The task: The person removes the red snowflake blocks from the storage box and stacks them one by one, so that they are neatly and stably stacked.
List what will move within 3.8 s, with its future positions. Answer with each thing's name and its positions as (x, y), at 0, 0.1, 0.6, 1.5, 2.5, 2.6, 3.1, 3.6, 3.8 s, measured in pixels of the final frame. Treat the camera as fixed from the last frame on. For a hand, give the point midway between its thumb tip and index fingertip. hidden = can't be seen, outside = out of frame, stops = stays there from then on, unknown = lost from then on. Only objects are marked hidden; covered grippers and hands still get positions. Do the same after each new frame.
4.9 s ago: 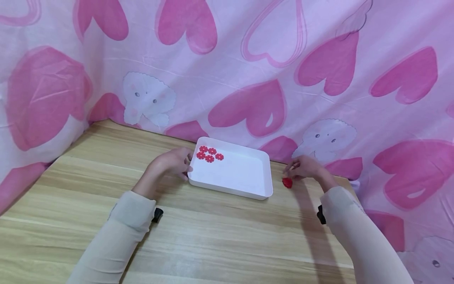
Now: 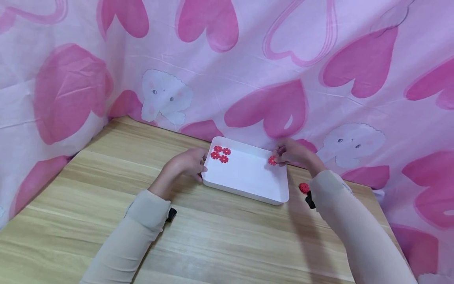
red snowflake block: (272, 161) (276, 161) (293, 169) (305, 187) (304, 187) (304, 187) (304, 187) (304, 187) hidden
right hand: (276, 160) (280, 161) (297, 168) (310, 187) (300, 173) (296, 171) (281, 160) (265, 158) (257, 157)

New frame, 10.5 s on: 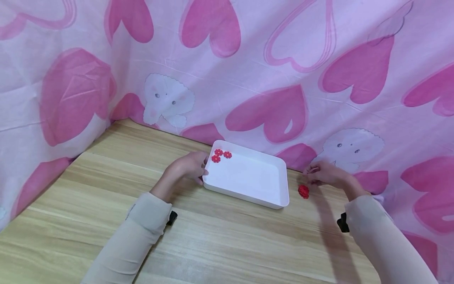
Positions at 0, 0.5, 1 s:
right hand: (306, 178) (288, 170) (275, 164)

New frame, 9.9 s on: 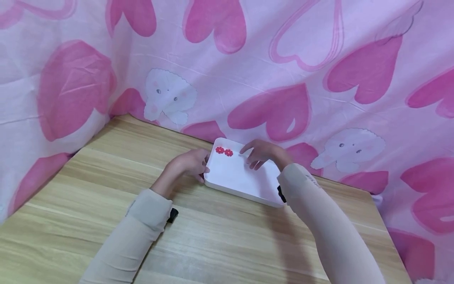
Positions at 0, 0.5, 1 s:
right hand: (244, 159) (237, 159) (233, 163)

